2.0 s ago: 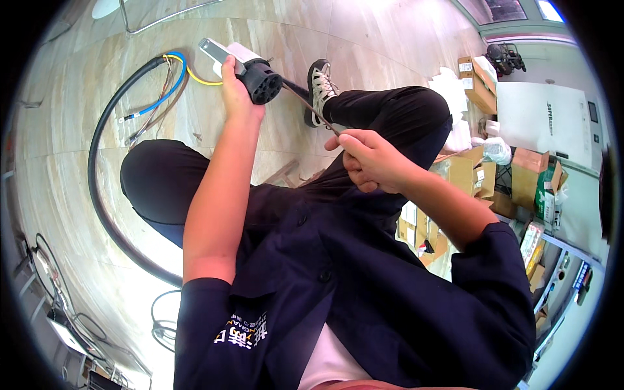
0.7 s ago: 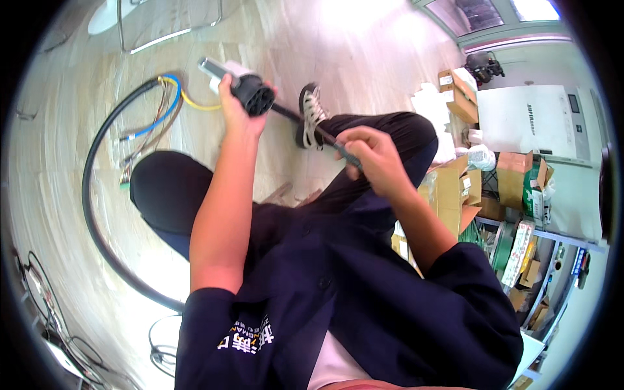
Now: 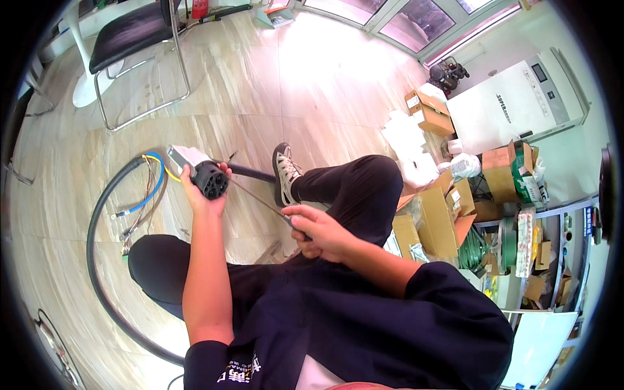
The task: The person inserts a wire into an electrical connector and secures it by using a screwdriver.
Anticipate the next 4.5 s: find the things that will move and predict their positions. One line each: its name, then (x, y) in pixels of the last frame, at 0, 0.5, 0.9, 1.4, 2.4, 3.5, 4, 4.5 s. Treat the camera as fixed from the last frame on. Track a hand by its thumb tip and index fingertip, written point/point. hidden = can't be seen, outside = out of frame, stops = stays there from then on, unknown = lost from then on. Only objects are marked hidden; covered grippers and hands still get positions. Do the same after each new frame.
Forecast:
white and black charging connector with cable: (199, 171) (188, 182) (191, 182) (208, 163) (202, 172) stops
long screwdriver with black handle: (276, 212) (254, 232) (264, 224) (280, 196) (270, 207) (272, 196) (267, 202) (267, 206)
left hand: (185, 164)/(210, 157) (170, 184)/(196, 173) (173, 184)/(201, 173) (200, 161)/(220, 157) (188, 166)/(212, 162) (192, 163)/(214, 161) (186, 167)/(210, 162) (185, 166)/(208, 160)
right hand: (294, 220)/(283, 214) (269, 246)/(257, 247) (279, 233)/(266, 238) (303, 209)/(294, 195) (287, 212)/(277, 213) (290, 210)/(282, 203) (286, 211)/(276, 215) (285, 212)/(273, 217)

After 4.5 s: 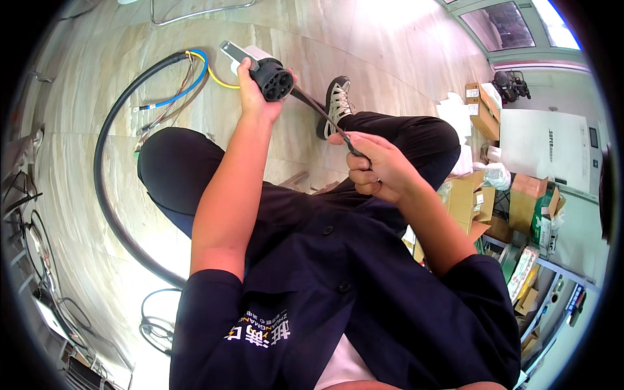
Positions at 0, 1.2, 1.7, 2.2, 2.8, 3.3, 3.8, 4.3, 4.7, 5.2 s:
right hand: (353, 138)/(335, 139) (348, 138)/(350, 122) (350, 139)/(353, 129) (352, 136)/(357, 131) (355, 133)/(362, 146) (346, 140)/(356, 150) (349, 139)/(356, 151) (347, 142)/(352, 147) (343, 147)/(353, 152) (351, 137)/(355, 153)

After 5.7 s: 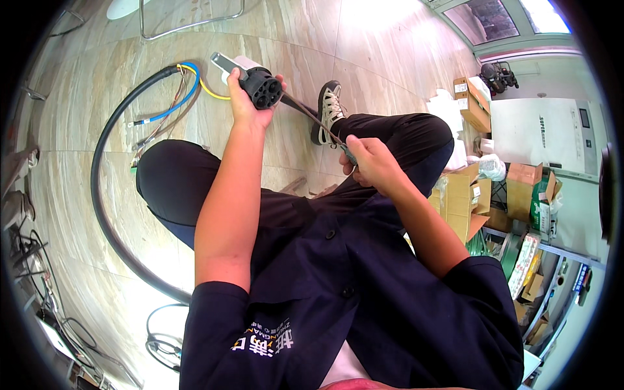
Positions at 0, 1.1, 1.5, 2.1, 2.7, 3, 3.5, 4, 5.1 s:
white and black charging connector with cable: (250, 79) (250, 78) (249, 79) (238, 83) (230, 86) (229, 85) (229, 86) (228, 86) (220, 118)
long screwdriver with black handle: (330, 132) (330, 131) (328, 133) (315, 139) (306, 150) (304, 151) (292, 155) (296, 147) (207, 94)
left hand: (233, 70)/(260, 70) (232, 70)/(262, 71) (232, 71)/(259, 71) (220, 77)/(254, 76) (208, 84)/(244, 84) (209, 84)/(242, 86) (207, 86)/(242, 86) (207, 87)/(243, 89) (201, 122)/(235, 118)
right hand: (340, 146)/(348, 156) (343, 146)/(351, 154) (338, 153)/(349, 156) (333, 150)/(329, 162) (318, 162)/(314, 171) (308, 167)/(310, 171) (299, 166)/(291, 175) (294, 160)/(295, 173) (237, 108)/(217, 96)

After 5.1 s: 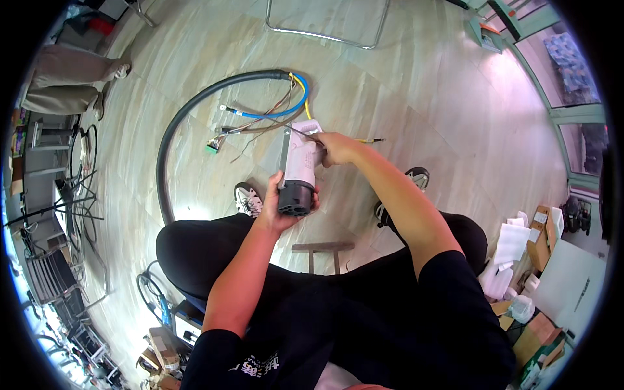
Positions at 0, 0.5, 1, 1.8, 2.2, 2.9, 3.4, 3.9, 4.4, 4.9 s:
white and black charging connector with cable: (299, 168) (292, 163) (286, 162) (292, 169) (303, 165) (294, 125) (290, 128) (291, 126) (331, 101) (347, 92)
long screwdriver with black handle: (300, 133) (308, 131) (370, 128) hidden hidden hidden hidden hidden (361, 137) (359, 152)
left hand: (277, 169)/(312, 179) (266, 164)/(303, 171) (257, 168)/(295, 176) (269, 168)/(304, 178) (274, 164)/(304, 174) (284, 154)/(285, 154) (278, 153)/(283, 155) (279, 151)/(281, 157) (339, 164)/(337, 167) (360, 146)/(358, 155)
right hand: (322, 161)/(309, 139) (307, 165)/(306, 133) (375, 145)/(376, 145) (298, 140)/(277, 131) (314, 145)/(309, 125) (308, 109)/(318, 94) (303, 113)/(313, 97) (303, 110)/(310, 94) (351, 81)/(360, 76) (353, 81)/(367, 78)

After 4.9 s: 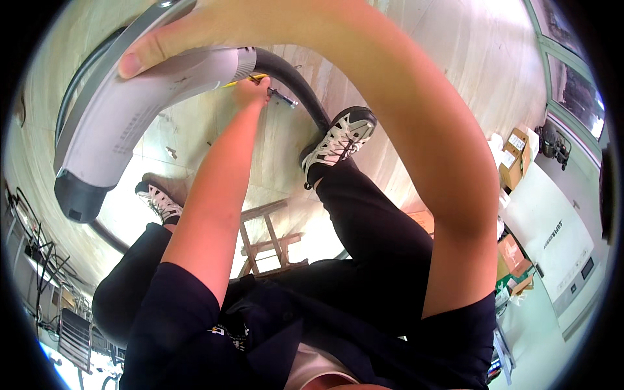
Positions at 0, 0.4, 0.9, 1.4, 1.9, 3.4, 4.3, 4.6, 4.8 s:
white and black charging connector with cable: (132, 102) (130, 94) (139, 77) (144, 73) (147, 72) (137, 86) (131, 93) stops
long screwdriver with black handle: (265, 89) (192, 144) (71, 260) (78, 233) stops
left hand: (267, 76)/(267, 89) (199, 138)/(203, 146) (73, 273)/(84, 264) (79, 244)/(85, 241) (77, 240)/(83, 237) (86, 236)/(82, 242) (85, 237)/(88, 241) (89, 239)/(82, 238) (87, 236)/(87, 241)
right hand: (131, 68)/(189, 15) (152, 39)/(187, 1) (148, 31)/(173, 6) (147, 25)/(176, 10) (149, 22)/(176, 9) (136, 34)/(169, 15) (126, 43)/(163, 20) (127, 44)/(166, 19) (129, 43)/(167, 18)

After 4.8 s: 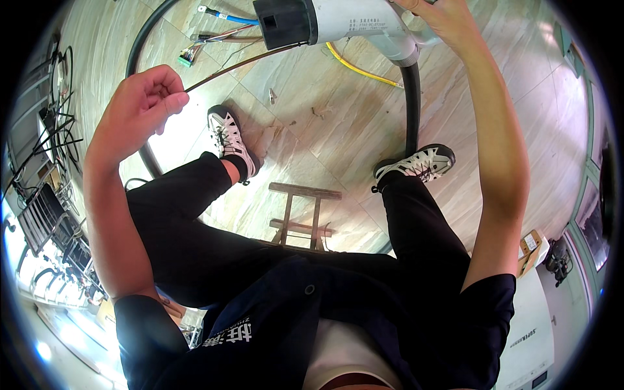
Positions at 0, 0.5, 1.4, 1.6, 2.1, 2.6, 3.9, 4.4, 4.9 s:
white and black charging connector with cable: (343, 19) (342, 21) (333, 15) (333, 14) (330, 14) (329, 16) (424, 148) (409, 120) (409, 122)
long screwdriver with black handle: (209, 79) (208, 81) (250, 81) (254, 74) (235, 82) (281, 119) (208, 185) (175, 210) (183, 212)
left hand: (184, 97)/(176, 103) (183, 101)/(174, 102) (291, 60)/(288, 68) (287, 49)/(282, 61) (261, 54)/(259, 60) (299, 117)/(294, 120) (184, 221)/(199, 192) (154, 234)/(154, 220) (153, 235)/(154, 219)
right hand: outside outside/(408, 2) outside/(407, 0) outside/(408, 3) outside outside (458, 181)/(481, 119) (444, 157)/(465, 88) (442, 158)/(463, 94)

